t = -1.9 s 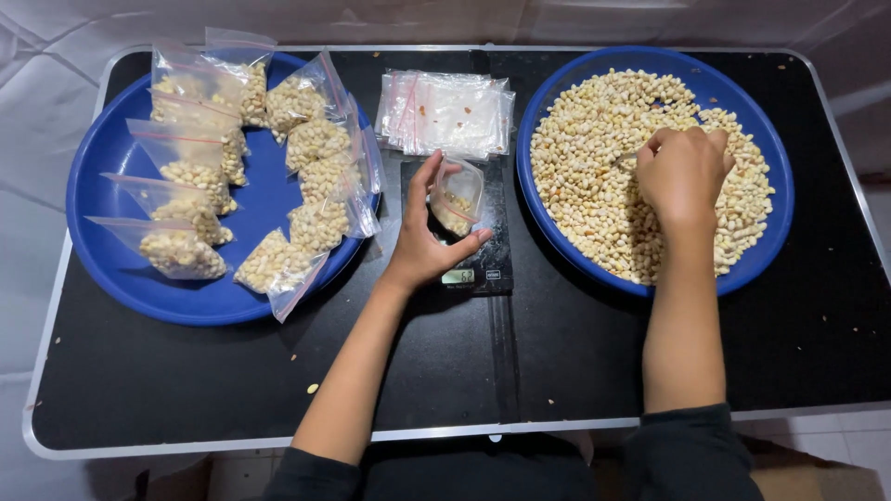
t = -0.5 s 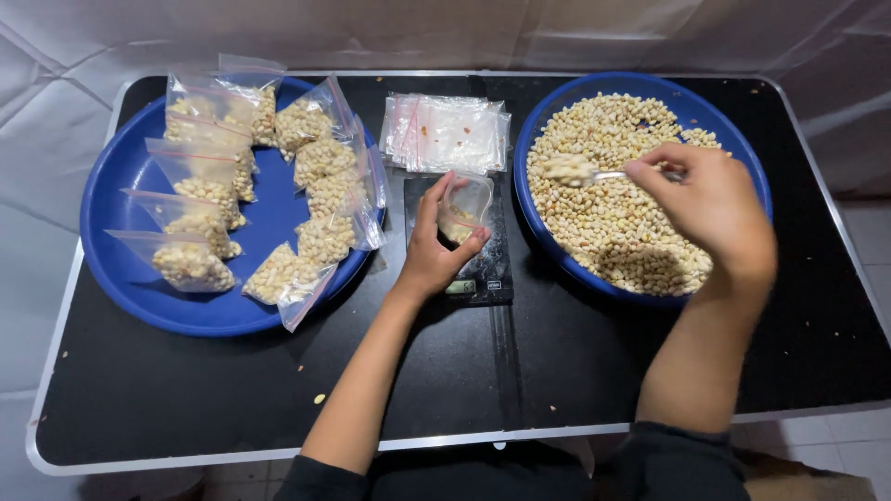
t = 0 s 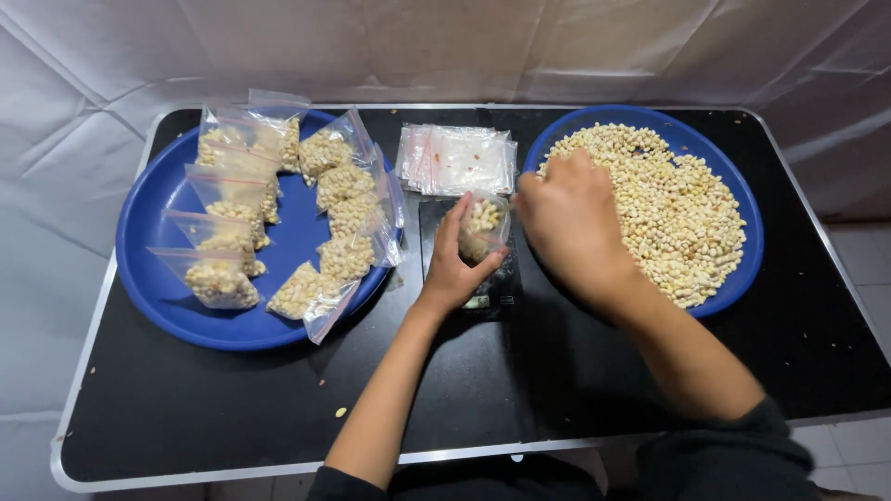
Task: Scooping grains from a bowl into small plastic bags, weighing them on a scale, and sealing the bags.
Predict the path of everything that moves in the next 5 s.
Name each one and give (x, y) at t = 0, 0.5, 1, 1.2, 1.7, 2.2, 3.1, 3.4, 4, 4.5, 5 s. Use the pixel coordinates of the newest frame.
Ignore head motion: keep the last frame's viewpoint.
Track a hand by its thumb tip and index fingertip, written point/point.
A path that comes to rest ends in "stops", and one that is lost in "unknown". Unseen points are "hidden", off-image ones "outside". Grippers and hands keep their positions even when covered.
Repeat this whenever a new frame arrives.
metal spoon: (512, 205) (542, 184) (698, 201) (668, 198) (660, 173) (669, 176) (657, 157) (618, 155) (507, 220) (690, 182) (672, 163)
left hand: (504, 256)/(466, 194) (504, 259)/(463, 193) (502, 252)/(468, 191) (503, 253)/(469, 193) (486, 249)/(466, 195) (488, 252)/(466, 196) (505, 255)/(466, 196) (506, 254)/(468, 197) (508, 257)/(468, 197) (487, 250)/(466, 197) (480, 247)/(465, 199)
right hand: (519, 203)/(532, 193) (557, 175)/(576, 182) (729, 202)/(719, 204) (684, 192)/(676, 197) (670, 156)/(663, 162) (684, 157)/(662, 172) (690, 135)/(664, 148) (649, 126)/(625, 145) (514, 226)/(509, 224) (710, 146)/(712, 164) (700, 139)/(684, 147)

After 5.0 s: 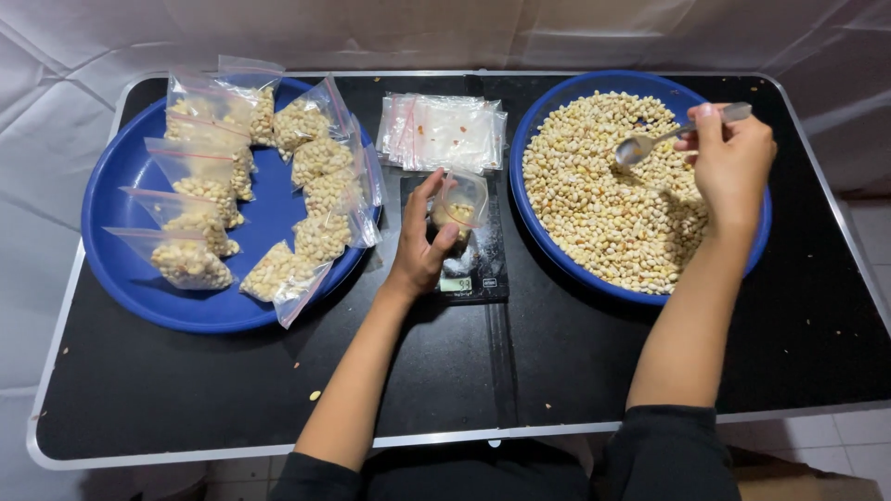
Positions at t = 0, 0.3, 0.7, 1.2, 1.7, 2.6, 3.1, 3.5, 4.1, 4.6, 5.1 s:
metal spoon: (674, 134) (660, 135) (667, 145) (686, 154) (683, 149) (536, 151) (485, 179) (661, 122) (658, 167) (694, 166) (723, 205)
left hand: (454, 227)/(443, 174) (458, 228)/(442, 174) (464, 234)/(438, 173) (471, 235)/(441, 172) (474, 237)/(442, 173) (449, 229)/(437, 170) (442, 225)/(430, 166) (439, 221)/(434, 170) (440, 220)/(435, 170) (427, 200)/(424, 163) (443, 169)/(444, 149)
right hand: (706, 106)/(688, 115) (681, 117)/(667, 124) (703, 122)/(678, 134) (728, 123)/(698, 140) (726, 118)/(701, 134) (582, 106)/(556, 128) (494, 180)/(490, 177) (725, 80)/(690, 99) (679, 134)/(671, 162) (630, 142)/(632, 145) (480, 218)/(484, 214)

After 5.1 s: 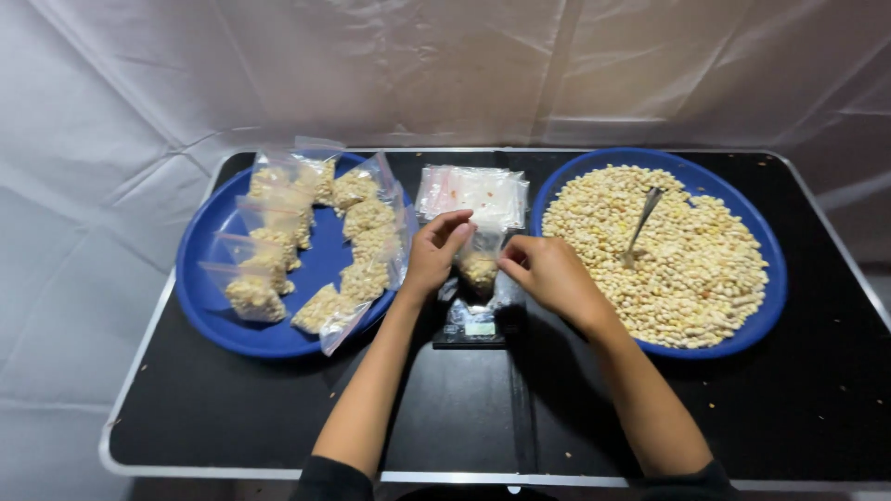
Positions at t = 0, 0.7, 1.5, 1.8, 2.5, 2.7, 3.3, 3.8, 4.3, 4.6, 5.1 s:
small zip bag with grains: (477, 263) (488, 258) (495, 264) (492, 263) (490, 262) (491, 263) (512, 275) (333, 187) (314, 193) (317, 184) (318, 184)
left hand: (470, 225)/(471, 209) (456, 236)/(456, 219) (502, 252)/(495, 245) (484, 256)/(479, 249) (462, 257)/(457, 253) (463, 255)/(454, 252) (480, 259)/(482, 255) (302, 180)/(300, 184) (296, 209)/(291, 208) (312, 205)/(301, 199) (320, 201)/(307, 185)
right hand: (501, 266)/(505, 263) (518, 244)/(523, 243) (510, 249)/(514, 248) (515, 251)/(520, 249) (524, 250)/(527, 250) (526, 248)/(528, 248) (534, 246)/(531, 248) (557, 209)/(555, 204) stops

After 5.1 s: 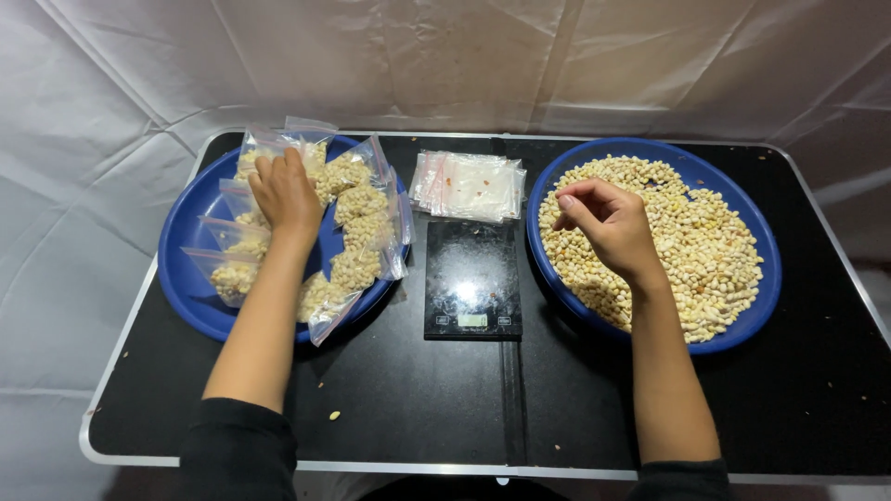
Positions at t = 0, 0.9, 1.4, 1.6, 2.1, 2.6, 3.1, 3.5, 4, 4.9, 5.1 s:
small zip bag with grains: (309, 167) (316, 189) stops
clear zip bag with brown flecks: (480, 185) (480, 185) (480, 185) (480, 185) (471, 179) (541, 194) (518, 174) (521, 187) (525, 164) (552, 190) (544, 184)
left hand: (310, 184)/(297, 167) (441, 189)/(425, 185) (445, 191)/(430, 173) (443, 191)/(428, 174) (453, 182)/(449, 165) (529, 199)/(529, 193) (528, 219)/(523, 207) (535, 226)/(524, 213) (514, 203)/(510, 207) (498, 172)/(493, 177) (506, 192)/(510, 188)
right hand: (561, 201)/(555, 194) (621, 191)/(625, 184) (610, 192)/(613, 187) (607, 194)/(611, 187) (604, 194)/(610, 188) (550, 189)/(544, 183) (527, 203)/(532, 196) (532, 201)/(528, 200) (549, 193)/(544, 191) (578, 204)/(576, 197) (581, 199)/(578, 187)

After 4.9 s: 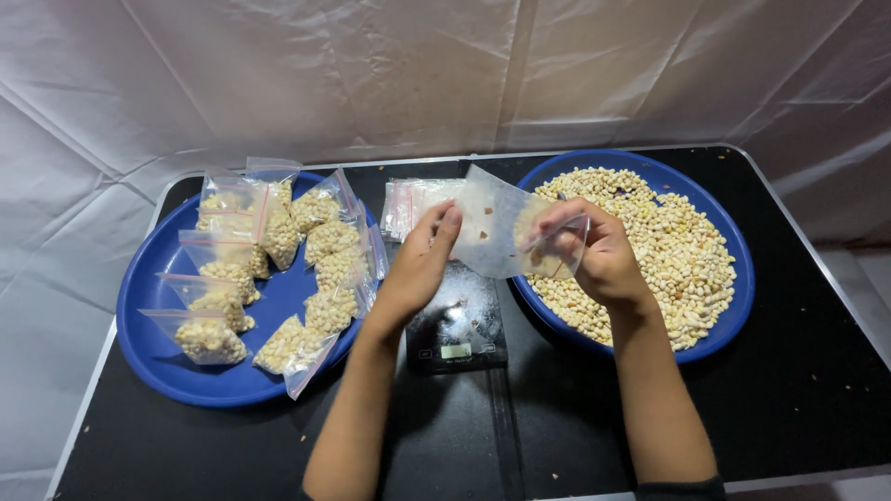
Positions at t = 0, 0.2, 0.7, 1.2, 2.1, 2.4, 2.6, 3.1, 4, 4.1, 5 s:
clear zip bag with brown flecks: (512, 230) (506, 223) (499, 220) (486, 215) (489, 220) (483, 228) (484, 223) (490, 228) (499, 219) (497, 215) (487, 232)
left hand: (461, 207)/(459, 207) (472, 225)/(476, 219) (456, 212)/(456, 208) (449, 214)/(447, 207) (445, 219)/(443, 211) (442, 212)/(440, 225) (439, 210)/(443, 215) (445, 210)/(448, 212) (451, 243)/(452, 228) (433, 245)/(445, 218) (420, 198)/(427, 211)
right hand: (545, 230)/(542, 223) (548, 224)/(544, 212) (547, 222)/(561, 191) (559, 210)/(524, 208) (527, 228)/(532, 213) (524, 233)/(526, 222) (531, 226)/(533, 217) (543, 229)/(549, 227) (556, 227)/(561, 223) (553, 229)/(559, 224) (532, 240)/(539, 235)

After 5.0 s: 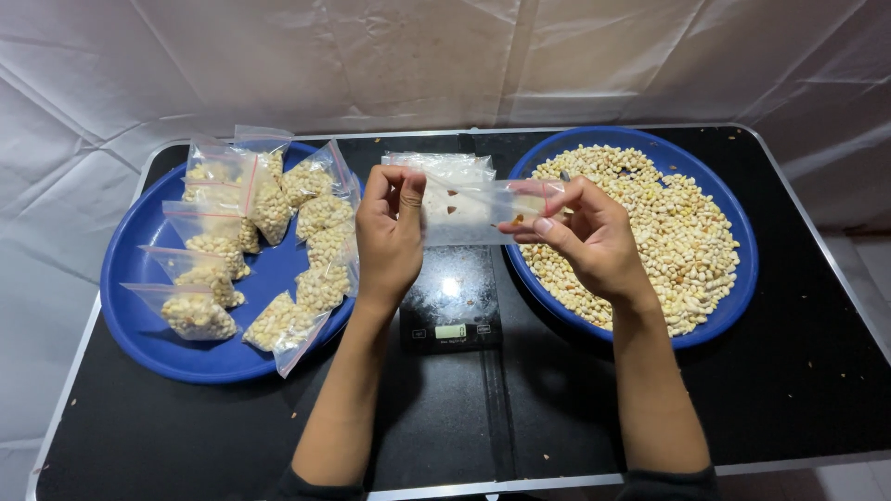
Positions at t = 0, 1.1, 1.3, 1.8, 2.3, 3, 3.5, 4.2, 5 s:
metal spoon: hidden (573, 204) (573, 204) (574, 198) (665, 194) (659, 207) (660, 200) (656, 190) (514, 213)
clear zip bag with brown flecks: (487, 212) (487, 228) (473, 219) (466, 243) (460, 239) (461, 235) (464, 236) (477, 243) (480, 245)
left hand: (416, 173)/(424, 187) (518, 262)/(492, 186) (506, 248)/(472, 186) (492, 276)/(467, 223) (485, 264)/(462, 219) (491, 260)/(456, 207) (491, 255)/(458, 217) (503, 263)/(471, 226) (513, 262)/(476, 224)
right hand: (535, 221)/(541, 216) (520, 231)/(511, 212) (579, 184)/(590, 177) (569, 208)/(574, 204) (690, 175)/(692, 170) (674, 201)/(677, 197) (685, 188)/(689, 186) (683, 174)/(689, 171) (531, 198)/(534, 191)

